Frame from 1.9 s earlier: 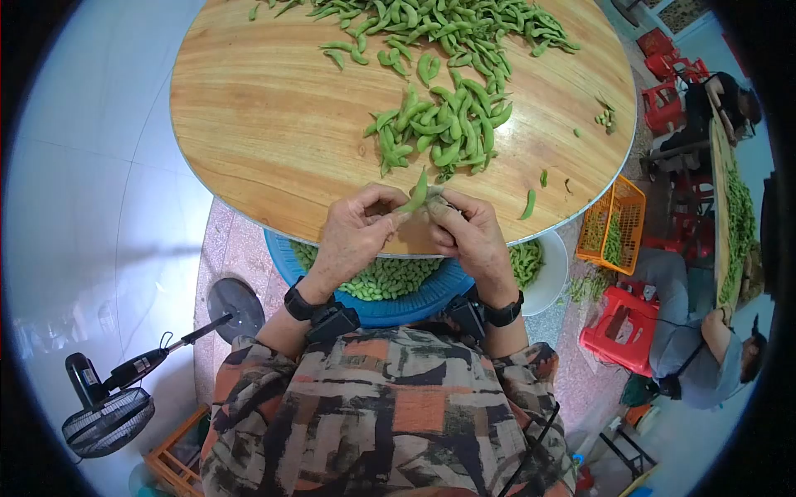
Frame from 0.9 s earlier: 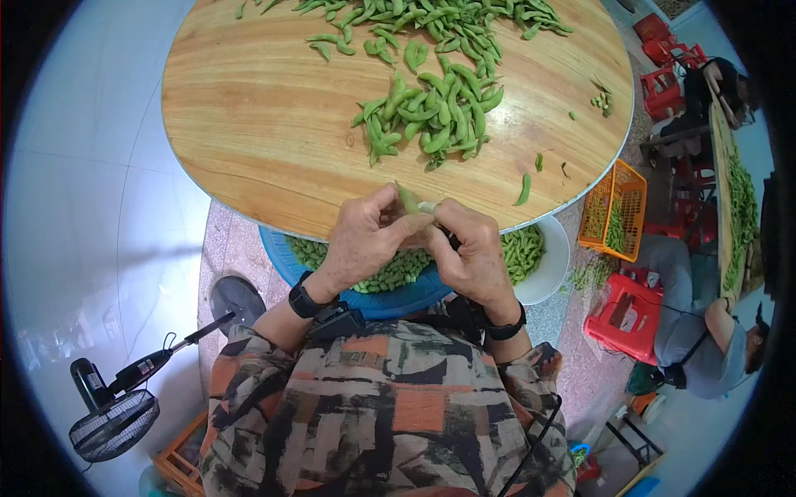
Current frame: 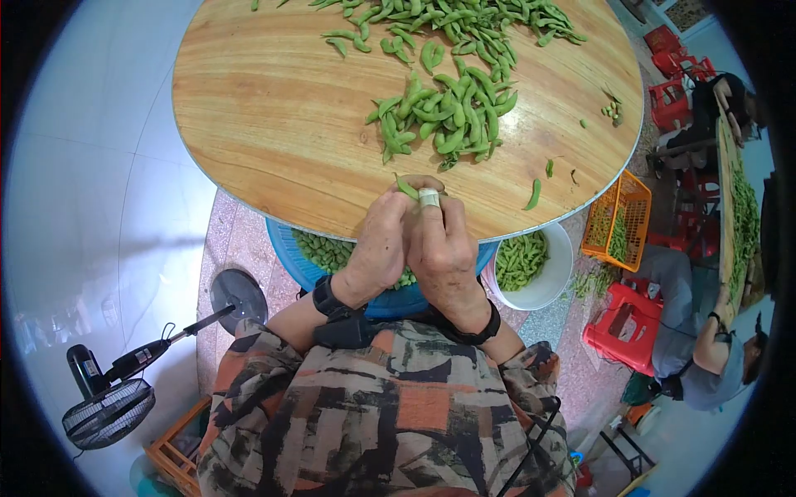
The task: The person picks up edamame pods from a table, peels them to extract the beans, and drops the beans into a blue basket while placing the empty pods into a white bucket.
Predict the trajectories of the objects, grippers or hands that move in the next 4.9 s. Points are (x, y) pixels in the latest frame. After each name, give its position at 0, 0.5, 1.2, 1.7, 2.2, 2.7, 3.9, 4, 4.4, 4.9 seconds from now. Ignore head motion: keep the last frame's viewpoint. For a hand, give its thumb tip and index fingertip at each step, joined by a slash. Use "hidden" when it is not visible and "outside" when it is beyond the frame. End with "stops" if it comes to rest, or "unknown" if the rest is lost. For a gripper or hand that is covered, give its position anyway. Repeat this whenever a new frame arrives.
green edamame pod: (408, 189) (416, 196) (518, 246) hidden hidden hidden hidden hidden hidden hidden
green edamame pod: hidden hidden hidden (383, 140) (424, 198) (437, 213) (424, 207) (430, 205) (437, 214) (428, 204)
small dark peeling tool: (455, 234) (451, 228) (543, 257) (505, 236) (461, 213) (468, 212) (461, 229) (461, 231) (463, 215) (468, 216)
left hand: (411, 198)/(432, 190) (413, 207)/(430, 211) (396, 279)/(415, 276) (377, 153)/(387, 140) (418, 204)/(419, 201) (427, 215)/(430, 215) (419, 210)/(435, 199) (425, 210)/(439, 199) (419, 202)/(432, 208) (418, 205)/(423, 199)
right hand: (421, 222)/(425, 198) (431, 219)/(428, 200) (533, 258)/(525, 242) (521, 230)/(517, 211) (441, 210)/(431, 191) (452, 215)/(436, 209) (438, 225)/(439, 204) (445, 218)/(447, 198) (464, 212)/(446, 202) (447, 214)/(447, 197)

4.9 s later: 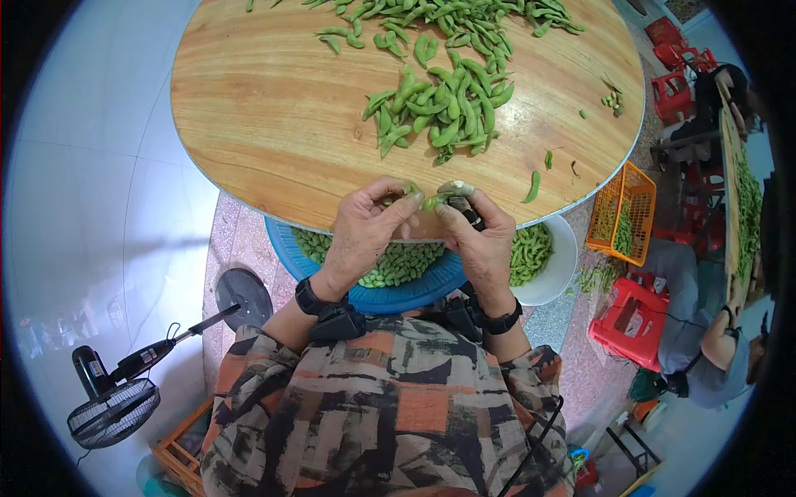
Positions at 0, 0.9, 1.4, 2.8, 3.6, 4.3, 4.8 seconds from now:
green edamame pod: (423, 199) (419, 200) (491, 212) hidden hidden hidden hidden
green edamame pod: hidden hidden hidden (426, 209) (420, 190) (416, 207) (415, 194)
small dark peeling tool: (464, 210) (461, 211) (509, 201) (464, 208) stops
left hand: (412, 200)/(418, 193) (412, 198)/(422, 189) (420, 215)/(433, 211) (413, 210)/(417, 214) (414, 196)/(429, 196) (407, 188)/(418, 203) (391, 180)/(408, 182)
right hand: (442, 208)/(442, 191) (437, 205)/(438, 189) (500, 207)/(496, 188) (445, 211)/(432, 199) (442, 198)/(433, 186) (432, 216)/(425, 189) (440, 200)/(438, 177)

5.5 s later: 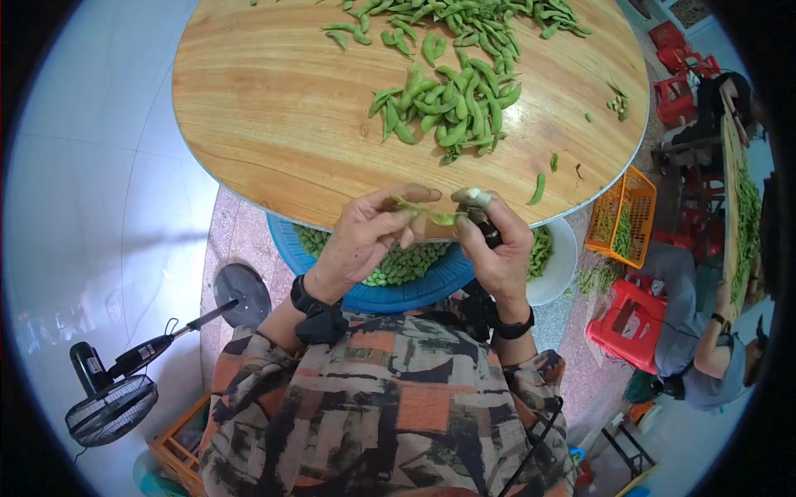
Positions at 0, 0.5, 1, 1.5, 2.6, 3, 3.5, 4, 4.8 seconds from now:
green edamame pod: hidden hidden (423, 152) (435, 178) (430, 190) (425, 177) (437, 186) (424, 196) (548, 273)
small dark peeling tool: (481, 224) (589, 265) (486, 198) (473, 192) (470, 189) (471, 196) (473, 206) (462, 216) (571, 271)
left hand: (405, 211)/(423, 193) (387, 164)/(400, 149) (420, 159)/(423, 147) (428, 184)/(431, 181) (426, 183)/(428, 203) (417, 174)/(436, 177) (425, 191)/(443, 176) (417, 199)/(435, 188) (386, 216)/(395, 202)
right hand: (463, 222)/(460, 199) (583, 265)/(582, 254) (473, 191)/(467, 168) (455, 187)/(447, 171) (454, 188)/(442, 185) (438, 208)/(440, 189) (452, 202)/(453, 184) (445, 208)/(445, 189) (564, 277)/(557, 260)

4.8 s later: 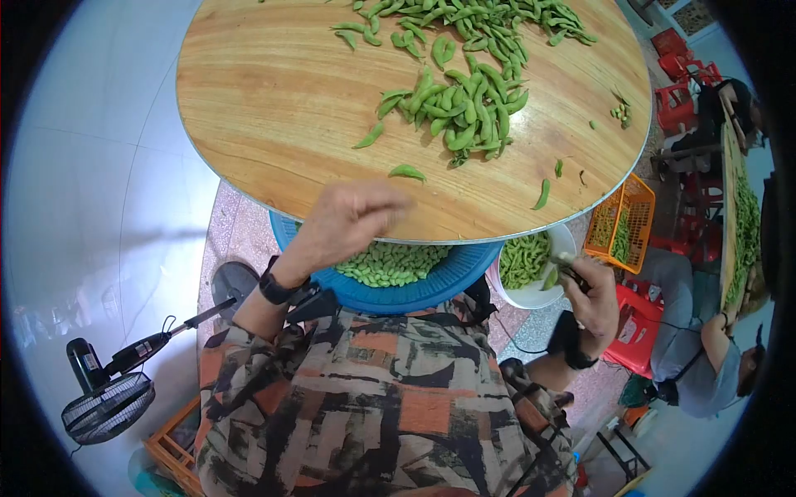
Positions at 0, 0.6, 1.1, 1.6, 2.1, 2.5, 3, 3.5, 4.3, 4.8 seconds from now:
green edamame pod: (407, 171) (450, 202) (452, 212) (441, 204) (429, 198) (520, 247) hidden hidden hidden hidden
green edamame pod: (371, 135) (371, 135) (371, 135) (371, 135) (371, 135) (371, 135) (419, 171) (447, 214) (440, 209) hidden
small dark peeling tool: (573, 276) (475, 213) (475, 218) (464, 226) (455, 226) (546, 258) (533, 230) (480, 220) (465, 229) (587, 261)
left hand: (395, 218)/(403, 204) (435, 205)/(432, 209) (438, 211)/(434, 222) (425, 213)/(431, 199) (413, 199)/(431, 187) (408, 268)/(421, 262) (418, 178)/(418, 173) (436, 215)/(434, 216) (422, 218)/(431, 197) (383, 112)/(382, 102)
right hand: (566, 281)/(560, 264) (458, 216)/(443, 201) (456, 220)/(440, 207) (445, 222)/(441, 206) (438, 217)/(438, 202) (531, 253)/(525, 239) (526, 227)/(520, 208) (462, 216)/(451, 199) (456, 220)/(451, 206) (584, 260)/(581, 249)

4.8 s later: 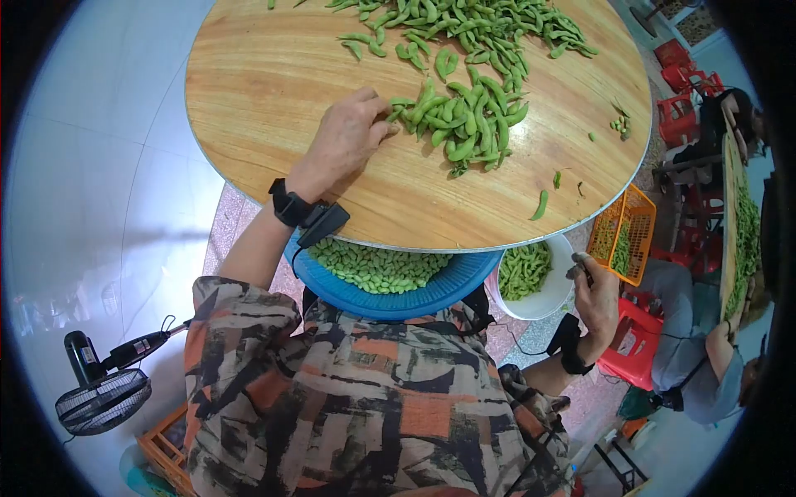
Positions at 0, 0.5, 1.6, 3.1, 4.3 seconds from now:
green edamame pod: (392, 114) (442, 199) (438, 200) hidden hidden
green edamame pod: (402, 102) (402, 102) (402, 102) (447, 210) (437, 218)
small dark peeling tool: (585, 271) (477, 213) (462, 232) (479, 222) (461, 245)
left hand: (386, 123)/(385, 112) (430, 204)/(427, 206) (433, 215)/(449, 193) (432, 210)/(430, 213) (434, 223)/(449, 220)
right hand: (581, 271)/(579, 259) (460, 205)/(443, 192) (453, 217)/(453, 206) (460, 214)/(449, 204) (453, 230)/(453, 212)

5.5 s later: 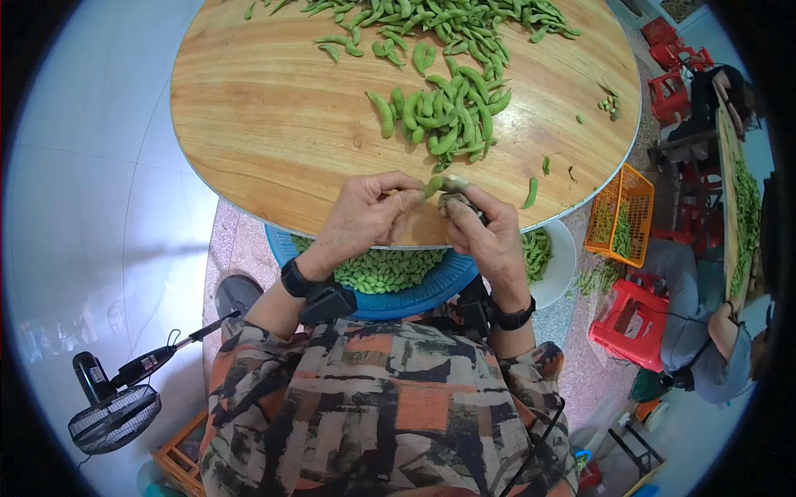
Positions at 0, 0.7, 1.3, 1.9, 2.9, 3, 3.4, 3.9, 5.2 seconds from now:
green edamame pod: (432, 188) (445, 212) (441, 188) (445, 212) (443, 219) (438, 221) (428, 210) (426, 215) hidden
green edamame pod: (384, 113) (384, 113) (384, 113) (384, 113) (384, 113) (384, 113) (384, 113) (384, 113) (429, 176)
small dark peeling tool: (466, 206) (469, 210) (481, 206) (479, 220) (477, 232) (471, 236) (450, 241) (457, 236) (467, 207)
left hand: (416, 195)/(422, 199) (424, 210)/(432, 221) (428, 193)/(434, 181) (431, 220)/(437, 216) (434, 218)/(440, 207) (434, 220)/(443, 213) (424, 211)/(440, 207) (426, 218)/(444, 208) (415, 190)/(421, 192)
right hand: (454, 202)/(442, 185) (460, 207)/(444, 206) (475, 203)/(461, 193) (462, 210)/(447, 204) (462, 228)/(456, 212) (457, 227)/(454, 211) (441, 225)/(440, 205) (445, 219)/(444, 201) (458, 205)/(446, 183)

